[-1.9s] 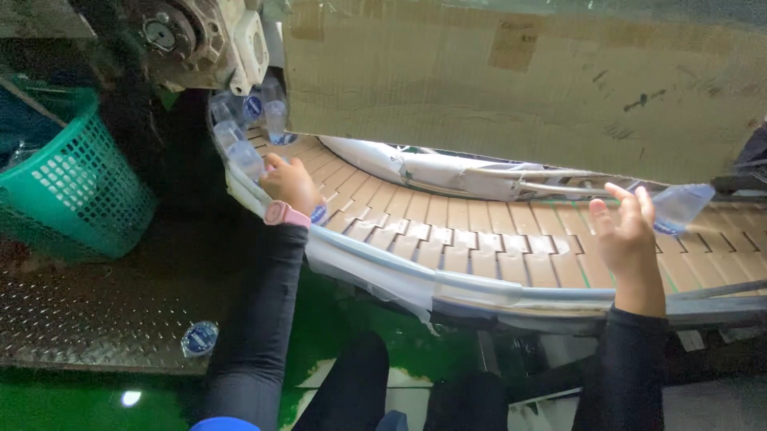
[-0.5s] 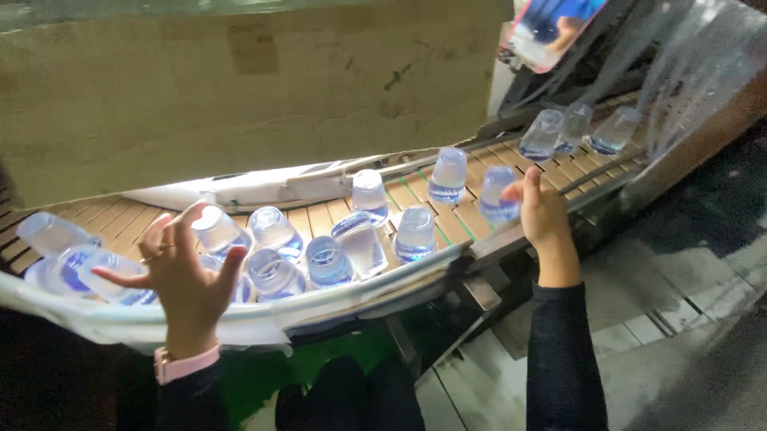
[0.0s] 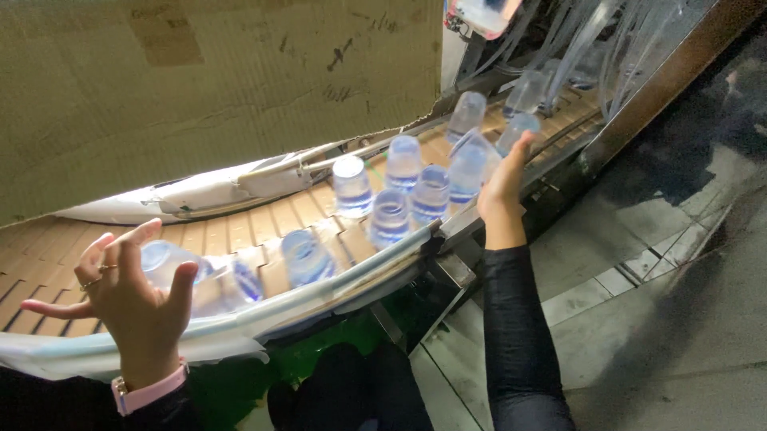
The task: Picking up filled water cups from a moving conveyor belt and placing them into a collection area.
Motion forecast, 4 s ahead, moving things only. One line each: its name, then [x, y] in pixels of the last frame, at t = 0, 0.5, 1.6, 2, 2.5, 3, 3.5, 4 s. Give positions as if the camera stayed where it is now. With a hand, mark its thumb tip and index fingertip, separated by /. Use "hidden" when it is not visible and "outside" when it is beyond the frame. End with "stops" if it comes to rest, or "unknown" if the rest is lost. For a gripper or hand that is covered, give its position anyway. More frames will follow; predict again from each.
clear water cup with blue lid: hidden hidden [319, 225] [367, 191] [463, 141] hidden hidden hidden
clear water cup with blue lid: hidden hidden hidden hidden hidden hidden [87, 295] [258, 266]
left hand: [190, 270]/[158, 230] [246, 282]/[244, 262] [137, 282]/[132, 245] [124, 299]/[87, 270] [137, 297]/[78, 261] [178, 292]/[126, 236] [224, 265]/[207, 238] [247, 270]/[242, 249]
right hand: [536, 140]/[528, 132] [493, 133]/[478, 122] [324, 228]/[332, 208] [352, 197]/[370, 171] [443, 188]/[430, 203] [503, 145]/[469, 130] [500, 144]/[504, 121] [463, 136]/[443, 119]

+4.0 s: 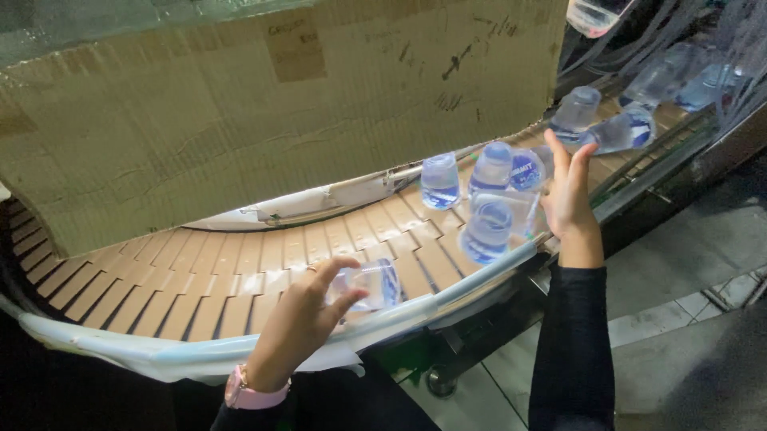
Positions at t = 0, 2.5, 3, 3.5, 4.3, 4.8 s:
clear water cup with blue lid: hidden [112, 277] [280, 241] [326, 247] [513, 176] [509, 207]
clear water cup with blue lid: hidden hidden hidden [411, 281] [525, 215] hidden
left hand: [358, 290]/[350, 267] [122, 275]/[77, 275] [269, 247]/[251, 230] [299, 302]/[284, 296] [290, 307]/[269, 298] [170, 346]/[176, 305]
right hand: [603, 150]/[552, 127] [551, 163]/[554, 153] [575, 167]/[599, 145] [587, 165]/[590, 140] [523, 186]/[543, 172] [493, 223]/[496, 194]

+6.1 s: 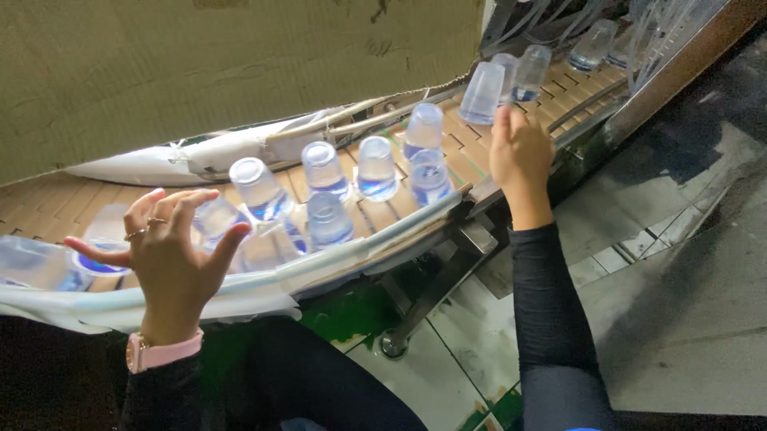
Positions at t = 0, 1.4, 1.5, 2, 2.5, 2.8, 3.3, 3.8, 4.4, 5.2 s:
clear water cup with blue lid: hidden [406, 168] [396, 160] [348, 142] [348, 142] [348, 142] hidden hidden hidden hidden
clear water cup with blue lid: hidden [192, 201] [218, 208] [323, 167] [323, 167] [323, 167] hidden hidden hidden hidden
clear water cup with blue lid: hidden hidden hidden hidden [187, 224] [337, 148] [337, 148] hidden hidden hidden
clear water cup with blue lid: hidden hidden hidden hidden hidden hidden hidden hidden [252, 230] [204, 195]
clear water cup with blue lid: hidden hidden hidden hidden hidden hidden hidden hidden [329, 204] [399, 152]
left hand: [243, 230]/[211, 201] [188, 227]/[193, 192] [203, 205]/[219, 182] [199, 266]/[184, 214] [187, 230]/[177, 203] [251, 218]/[230, 158] [231, 225]/[171, 174] [241, 238]/[193, 193] [264, 251]/[243, 210] [234, 226]/[181, 160]
right hand: [506, 105]/[497, 129] [400, 167]/[432, 139] [403, 150]/[422, 123] [397, 167]/[394, 120] [315, 206]/[307, 173] [398, 155]/[390, 126] [430, 133]/[416, 110] [548, 100]/[552, 90] [483, 93]/[488, 91] [415, 162]/[417, 124]

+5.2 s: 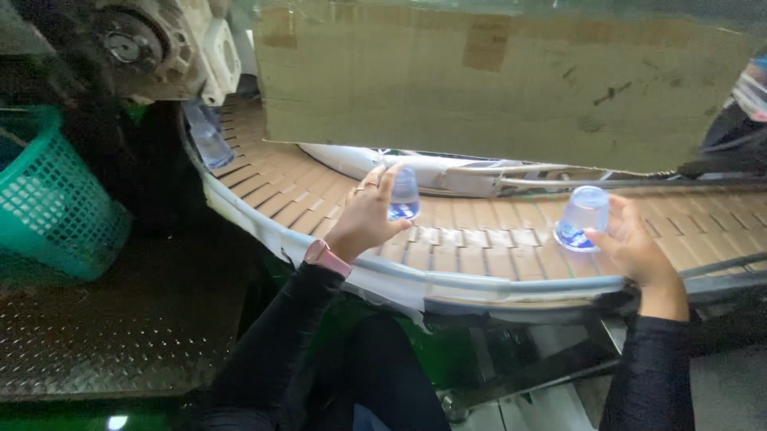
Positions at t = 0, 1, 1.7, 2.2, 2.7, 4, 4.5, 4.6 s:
clear water cup with blue lid: [403, 194] [696, 183] hidden hidden hidden hidden hidden hidden
clear water cup with blue lid: [582, 218] outside hidden hidden hidden hidden hidden hidden
clear water cup with blue lid: hidden hidden hidden [348, 193] [390, 209] hidden hidden hidden
clear water cup with blue lid: hidden hidden hidden hidden hidden [605, 206] [628, 179] [628, 179]
left hand: [414, 226]/[401, 164] [345, 209]/[335, 198] [422, 238]/[418, 195] [406, 247]/[392, 194] [395, 217]/[403, 204] [282, 194]/[249, 155] [410, 214]/[398, 160] [375, 180]/[353, 141]
right hand: [589, 233]/[603, 199] [670, 209]/[700, 194] [610, 225]/[568, 262] outside [721, 199]/[717, 205] [628, 198]/[648, 192] [637, 203]/[638, 192] [584, 206]/[588, 194]

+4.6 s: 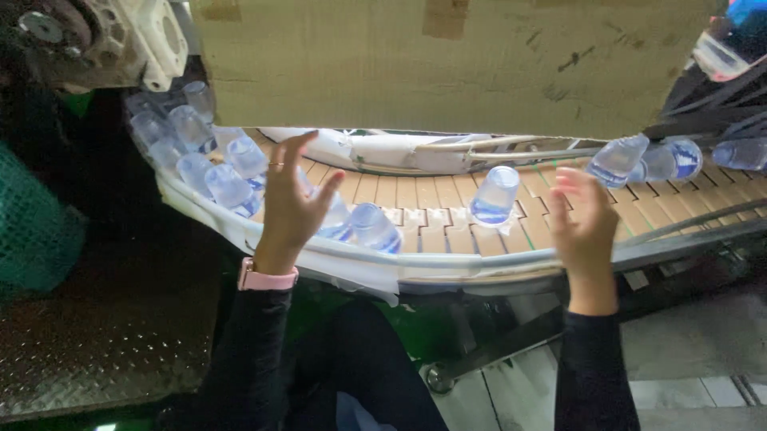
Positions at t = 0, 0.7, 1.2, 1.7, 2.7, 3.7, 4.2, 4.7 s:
clear water cup with blue lid: hidden hidden hidden hidden [553, 180] [736, 135] hidden hidden
left hand: [342, 174]/[315, 133] [351, 181]/[316, 145] [352, 180]/[321, 152] [386, 224]/[380, 222] [332, 199]/[359, 160] [417, 194]/[398, 134] [373, 181]/[342, 146] [364, 173]/[340, 142]
right hand: [557, 189]/[560, 176] [679, 161]/[698, 146] outside [764, 190]/[746, 176] [556, 200]/[571, 197] [539, 196]/[524, 216] [589, 179]/[597, 188] [722, 131]/[740, 115]

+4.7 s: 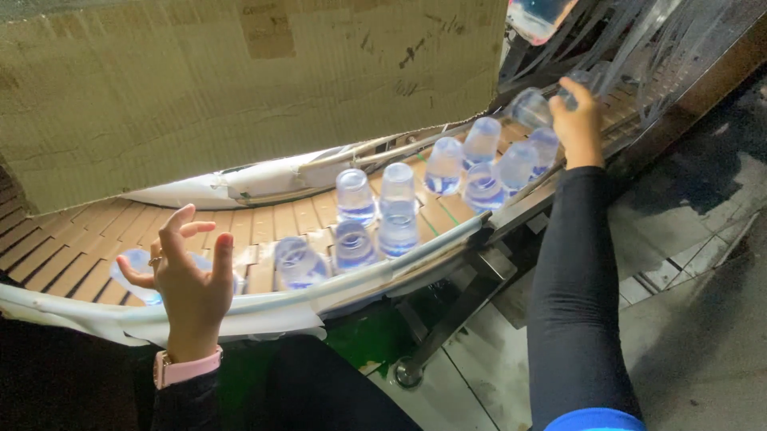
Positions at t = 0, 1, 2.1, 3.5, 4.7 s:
left hand: [232, 238]/[194, 210] [291, 265]/[272, 237] [182, 293]/[141, 286] [243, 240]/[210, 220] [259, 264]/[236, 226]
right hand: [554, 96]/[563, 80] [565, 147]/[560, 131] [468, 159]/[474, 156] [615, 110]/[612, 103] [494, 141]/[491, 137]

